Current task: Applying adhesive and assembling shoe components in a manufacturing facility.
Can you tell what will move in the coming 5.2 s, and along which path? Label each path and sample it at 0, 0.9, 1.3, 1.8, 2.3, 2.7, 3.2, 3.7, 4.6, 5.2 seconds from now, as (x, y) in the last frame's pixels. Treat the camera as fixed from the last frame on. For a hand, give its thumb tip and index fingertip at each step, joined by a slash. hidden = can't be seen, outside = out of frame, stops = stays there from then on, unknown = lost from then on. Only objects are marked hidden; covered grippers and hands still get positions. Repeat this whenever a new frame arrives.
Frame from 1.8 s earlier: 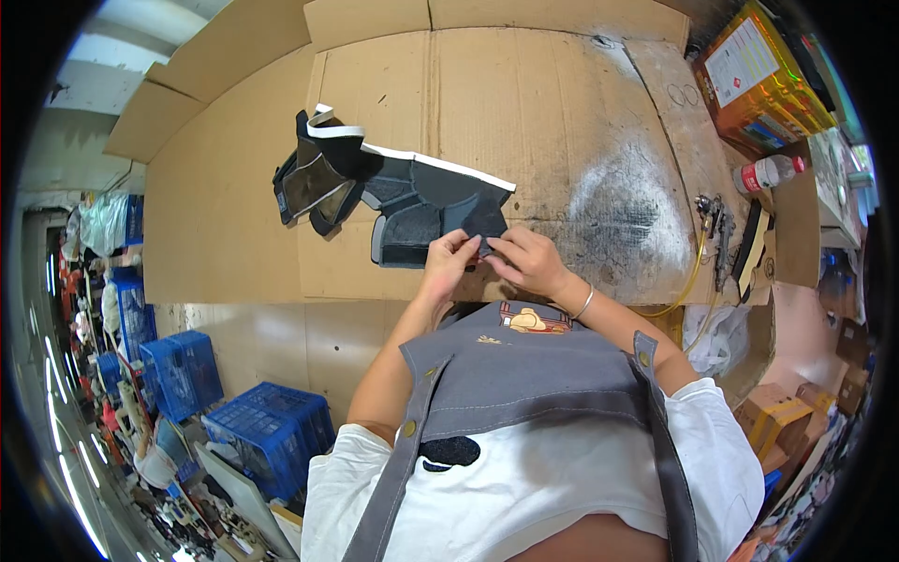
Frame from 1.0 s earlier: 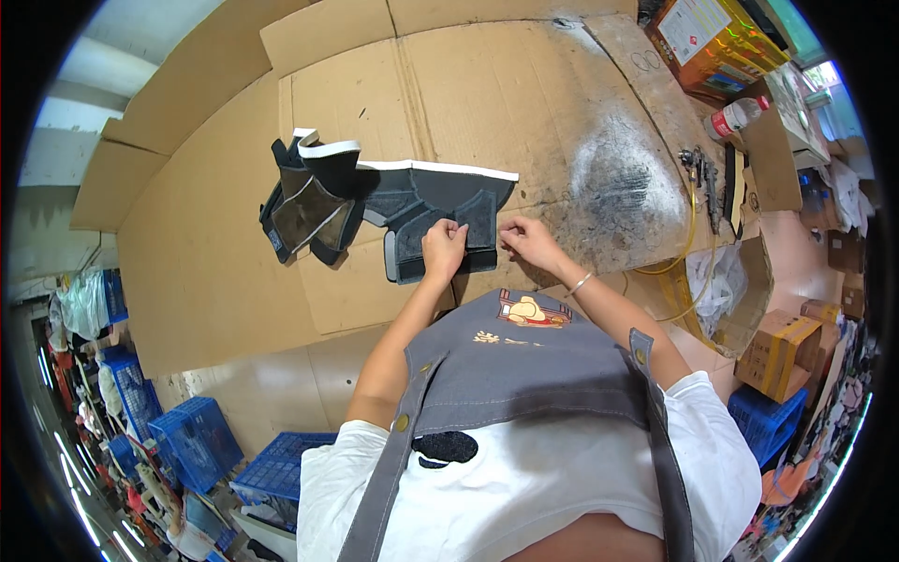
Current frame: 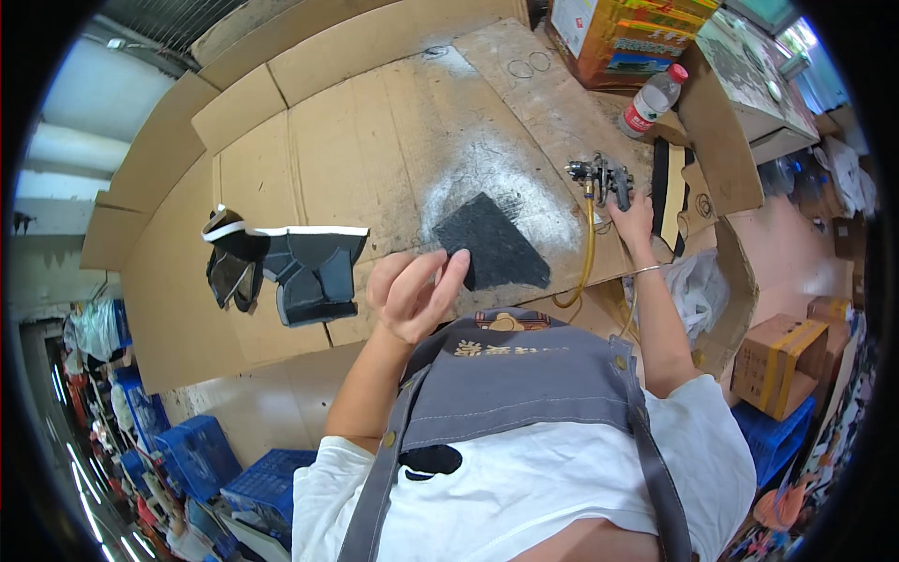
dark gray felt patch: (492, 246) (478, 241) (469, 244) (534, 217) (533, 216) (534, 216) (532, 217) (535, 209) (429, 289) (346, 278)
metal spray gun with yellow hose: (605, 180) (608, 189) (570, 226) (632, 232) (588, 234) (586, 231) (610, 228) (633, 177) (615, 181) (615, 181)
left hand: (439, 259)/(464, 254) (450, 236)/(449, 230) (451, 242)/(444, 232) (521, 209)/(519, 204) (515, 219)/(506, 209) (516, 221)/(504, 212) (514, 220)/(503, 212) (514, 215)/(508, 201) (391, 298)/(396, 287) (324, 288)/(322, 283)
right hand: (611, 200)/(633, 192) (614, 211)/(634, 203) (572, 253)/(570, 251) (624, 263)/(617, 246) (589, 263)/(582, 248) (590, 258)/(586, 246) (612, 257)/(602, 245) (635, 201)/(629, 187) (422, 274)/(421, 278) (356, 259)/(362, 258)

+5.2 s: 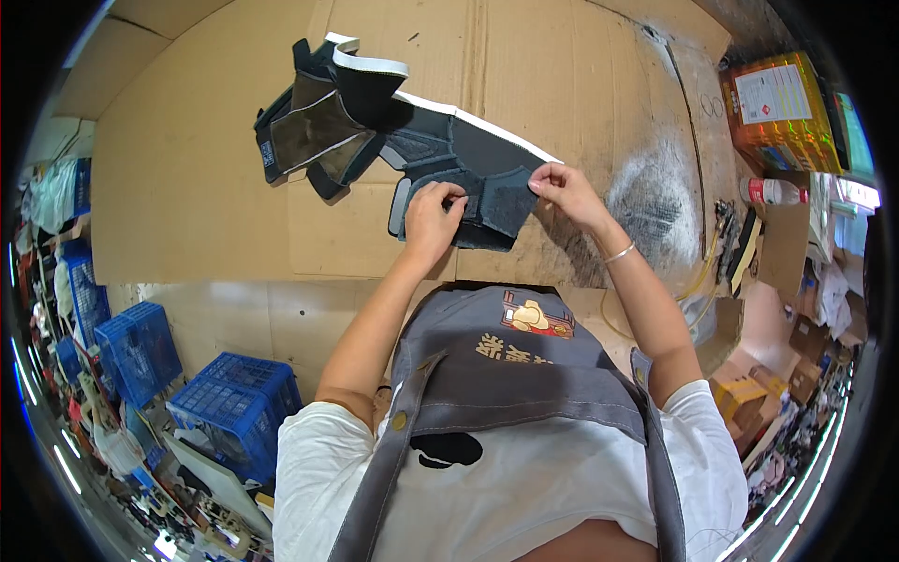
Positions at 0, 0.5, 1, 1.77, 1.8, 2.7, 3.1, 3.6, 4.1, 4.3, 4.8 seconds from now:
left hand: (463, 201)/(461, 194) (476, 219)/(474, 212) (481, 241)/(475, 238) (469, 257)/(475, 238) (470, 257)/(477, 236) (485, 265)/(496, 229) (486, 266)/(496, 229) unknown
right hand: (530, 187)/(532, 188) (525, 178)/(526, 178) (525, 179)/(524, 180) (523, 183)/(523, 185) (523, 182)/(524, 184) (520, 181)/(524, 185) (519, 183)/(524, 185) (528, 188)/(530, 176) (527, 185)/(531, 172) stops

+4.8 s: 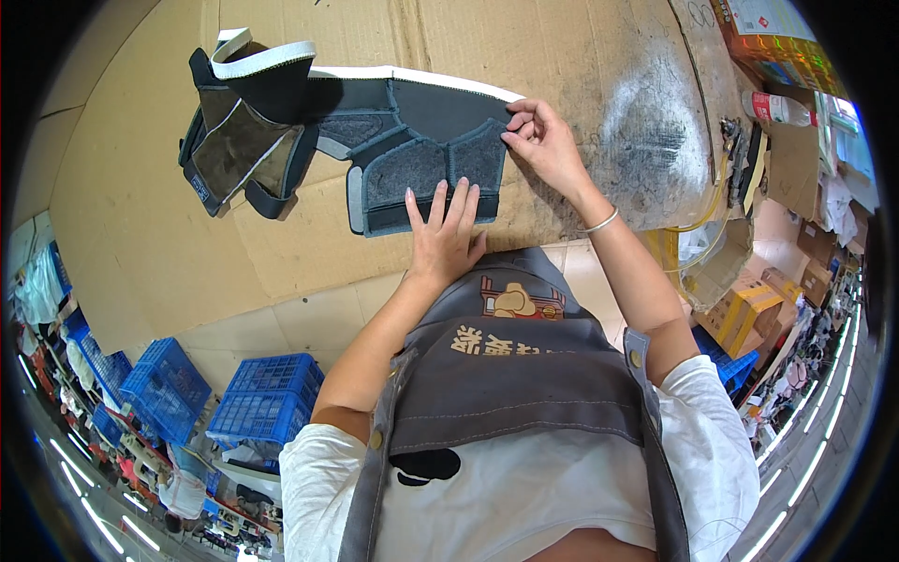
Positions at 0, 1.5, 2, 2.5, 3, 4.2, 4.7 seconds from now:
left hand: (480, 236)/(475, 189) (443, 236)/(459, 218) (448, 236)/(460, 217) (463, 249)/(466, 216) stops
right hand: (505, 138)/(509, 111) (500, 148)/(507, 132) (507, 149)/(513, 143) (506, 154)/(512, 145) (514, 156)/(516, 147) unknown

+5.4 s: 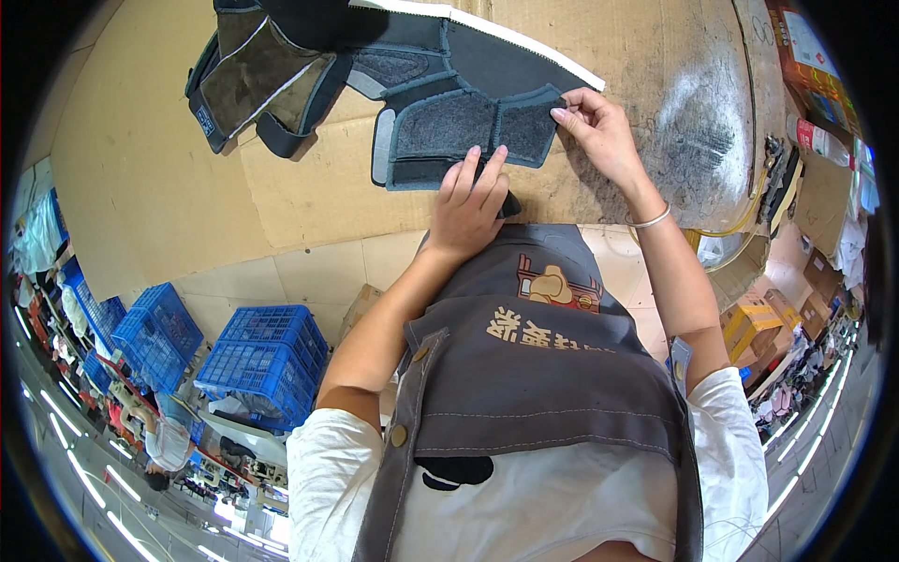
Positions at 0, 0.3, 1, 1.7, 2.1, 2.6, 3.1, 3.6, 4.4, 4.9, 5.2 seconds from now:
black and brown shoe upper with white trim: (386, 69) (386, 69) (386, 69) (386, 69) (386, 69) (383, 66) (389, 70) (284, 377) (204, 462) (158, 436) (146, 407)
dark gray felt patch: (525, 131) (526, 130) (524, 129) (528, 128) (528, 128) (526, 132) (530, 147) (258, 545) (181, 488) (139, 455) hidden
left hand: (495, 207)/(506, 175) (498, 207)/(507, 176) (500, 208)/(506, 176) (497, 208)/(503, 174) (496, 204)/(502, 174) (498, 180)/(503, 157) (430, 255)/(427, 245) (327, 408)/(242, 395) (205, 474)/(194, 479) (161, 440)/(157, 446) (152, 412)/(144, 416)
right hand: (554, 115)/(557, 108) (554, 115)/(560, 110) (550, 112)/(566, 109) (510, 176)/(500, 129) (519, 157)/(533, 100) (542, 110)/(553, 77) (522, 107)/(526, 101) (210, 502)/(212, 466) (172, 441)/(170, 466) (142, 424)/(142, 437) (130, 404)/(131, 412)

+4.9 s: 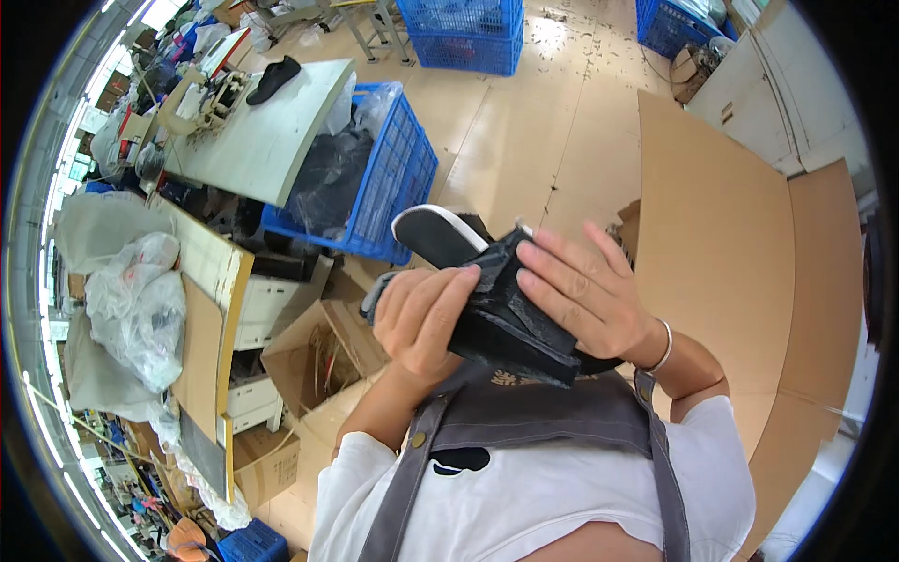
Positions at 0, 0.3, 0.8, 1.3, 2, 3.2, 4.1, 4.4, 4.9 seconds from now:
black and brown shoe upper with white trim: (489, 302) (503, 143) (496, 44) outside outside outside outside outside outside
left hand: (474, 303)/(467, 268) (486, 154)/(493, 120) (485, 55)/(491, 37) outside outside outside outside outside outside
right hand: (552, 306)/(534, 267) (552, 142)/(535, 114) (512, 36)/(501, 30) outside outside outside outside outside outside

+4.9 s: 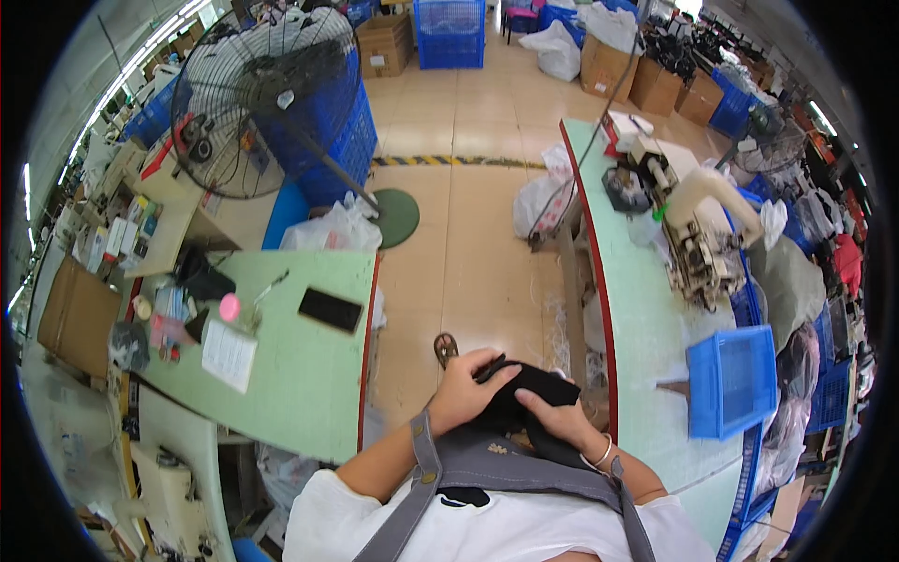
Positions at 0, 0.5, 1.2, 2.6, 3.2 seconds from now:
black and brown shoe upper with white trim: (523, 391) (474, 192) (478, 62) outside outside
left hand: (514, 370)/(506, 367) (462, 174)/(462, 179) (463, 57)/(463, 62) outside outside
right hand: (519, 394)/(518, 379) (477, 185)/(474, 189) (478, 58)/(478, 60) outside outside

